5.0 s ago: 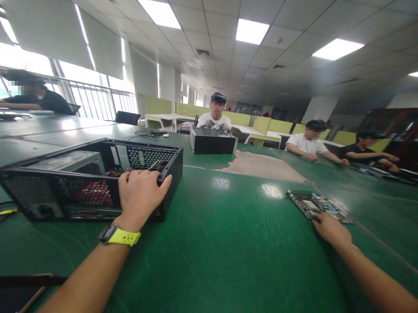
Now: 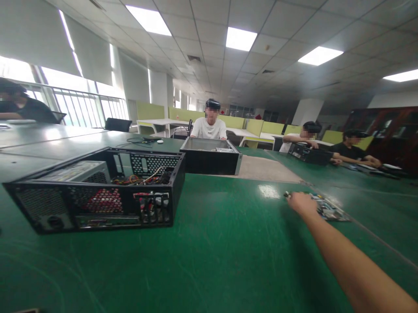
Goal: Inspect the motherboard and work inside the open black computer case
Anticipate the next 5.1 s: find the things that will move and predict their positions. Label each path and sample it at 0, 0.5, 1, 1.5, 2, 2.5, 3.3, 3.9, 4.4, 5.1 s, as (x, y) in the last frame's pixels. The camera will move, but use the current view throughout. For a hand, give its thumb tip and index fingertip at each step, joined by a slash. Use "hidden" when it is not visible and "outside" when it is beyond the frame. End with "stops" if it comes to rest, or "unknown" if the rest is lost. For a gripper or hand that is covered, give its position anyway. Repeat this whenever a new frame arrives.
black motherboard: (323, 207) (316, 214) (249, 280) (244, 280) (248, 275) (226, 204) (219, 184) (247, 251) (242, 254) (248, 255)
green RAM stick: hidden (295, 198) (227, 234) (226, 236) hidden hidden hidden (220, 181) (220, 181) (223, 192)
right hand: (287, 196)/(291, 201) (294, 217)/(298, 221) (242, 241)/(237, 231) (239, 235)/(234, 233) (222, 299)/(215, 271) (214, 224)/(211, 210) (229, 187)/(232, 184) (261, 258)/(258, 257) (225, 187)/(227, 182) (230, 195)/(231, 195)

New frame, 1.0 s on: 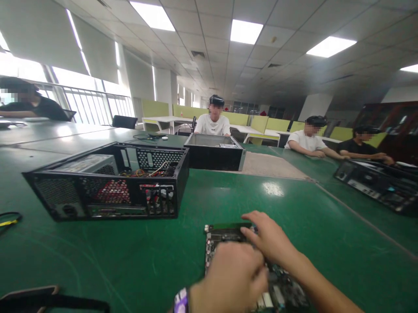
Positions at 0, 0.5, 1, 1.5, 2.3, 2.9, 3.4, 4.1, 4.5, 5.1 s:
black motherboard: (251, 271) (247, 271) (251, 266) (230, 199) (223, 179) (250, 244) (245, 246) (251, 248) (251, 253) (246, 254)
green RAM stick: (231, 226) (230, 228) hidden hidden hidden (223, 175) (224, 176) (227, 187) (225, 213) (228, 220)
right hand: (245, 233)/(241, 224) (243, 228)/(237, 227) (226, 288)/(218, 262) (218, 218)/(215, 204) (233, 182)/(235, 179) (264, 251)/(261, 250) (229, 183)/(230, 178) (233, 190)/(235, 190) (242, 216)/(237, 213) (241, 223)/(235, 222)

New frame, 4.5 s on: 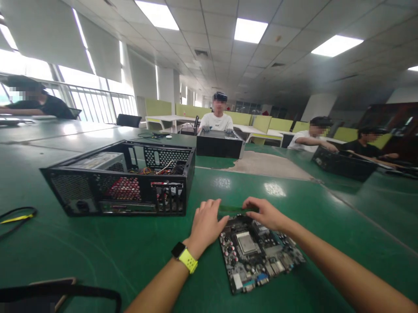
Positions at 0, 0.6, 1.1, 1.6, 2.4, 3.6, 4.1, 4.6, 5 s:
black motherboard: (258, 250) (253, 251) (254, 249) (256, 250) (260, 246) (258, 261) (268, 264) (279, 269) (278, 265)
green RAM stick: (234, 210) (236, 217) (236, 216) (238, 215) hidden (333, 229) stops
left hand: (228, 217)/(224, 205) (228, 225)/(227, 224) (226, 221)/(227, 220) (225, 222)/(226, 222) (255, 293)/(249, 229) (252, 300)/(266, 283) (223, 235)/(233, 213) (250, 253)/(252, 245) (252, 287)/(253, 264)
right hand: (249, 213)/(244, 211) (248, 220)/(242, 220) (247, 221)/(241, 213) (251, 218)/(249, 211) (261, 212)/(256, 212) (271, 236)/(262, 220) (317, 255)/(347, 288) (317, 253)/(307, 251) (305, 263)/(291, 247)

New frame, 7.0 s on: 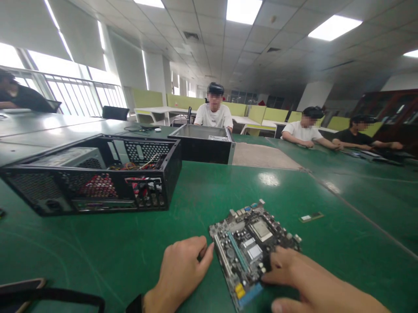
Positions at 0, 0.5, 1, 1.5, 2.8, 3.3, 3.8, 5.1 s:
black motherboard: (261, 246) (260, 242) (252, 236) (257, 233) (252, 241) (253, 239) (267, 235) (268, 238)
green RAM stick: (312, 217) (312, 217) (312, 217) (312, 217) (312, 217) (312, 217) hidden (322, 226)
left hand: (209, 245)/(201, 260) (211, 244)/(202, 261) (209, 243)/(202, 259) (209, 243)/(201, 258) (237, 294)/(239, 249) (300, 293)/(289, 285) (196, 231)/(201, 215) (208, 235)/(211, 232)

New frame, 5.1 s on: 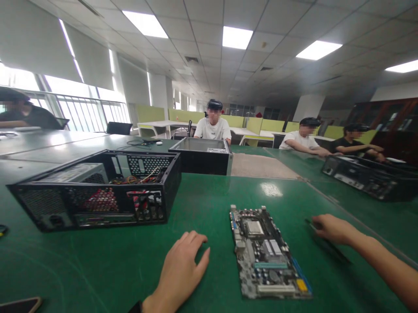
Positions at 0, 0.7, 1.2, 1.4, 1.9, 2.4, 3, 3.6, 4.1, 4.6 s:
black motherboard: (265, 248) (265, 248) (265, 248) (265, 248) (257, 247) (261, 245) (288, 283) (294, 290) (300, 282) (324, 217)
green RAM stick: (323, 237) (305, 214) (283, 224) (272, 227) (265, 235) (271, 216) (268, 235) (272, 244) (276, 241) (307, 202)
left hand: (206, 248)/(209, 244) (204, 256)/(195, 267) (203, 258)/(195, 269) (203, 258)/(195, 269) (236, 266)/(229, 253) (229, 219)/(231, 222) (258, 240)/(264, 228) (259, 240)/(260, 240) (248, 232)/(246, 225) (210, 242)/(211, 245)
right hand: (318, 230)/(320, 231) (312, 212)/(315, 220) (292, 221)/(295, 227) (279, 225)/(279, 228) (273, 229)/(274, 236) (285, 225)/(277, 225) (281, 239)/(274, 239) (284, 268)/(280, 255) outside/(265, 280) (313, 229)/(319, 222)

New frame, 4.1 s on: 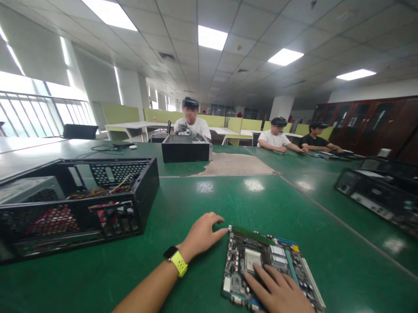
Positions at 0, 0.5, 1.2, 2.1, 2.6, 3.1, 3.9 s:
black motherboard: (269, 268) (292, 207) (292, 215) (279, 206) (231, 258) (194, 205) (211, 236)
green RAM stick: (252, 235) (279, 194) (289, 199) hidden hidden (253, 233) hidden
left hand: (227, 230)/(226, 224) (188, 248)/(190, 250) (202, 253)/(204, 258) (201, 240)/(204, 246) (188, 225)/(208, 241) (175, 215)/(177, 194) unknown
right hand: (255, 302)/(244, 273) (285, 217)/(290, 210) (271, 215)/(280, 219) (289, 185)/(287, 198) (227, 250)/(237, 251) (251, 193)/(246, 191) (259, 226)/(251, 215)

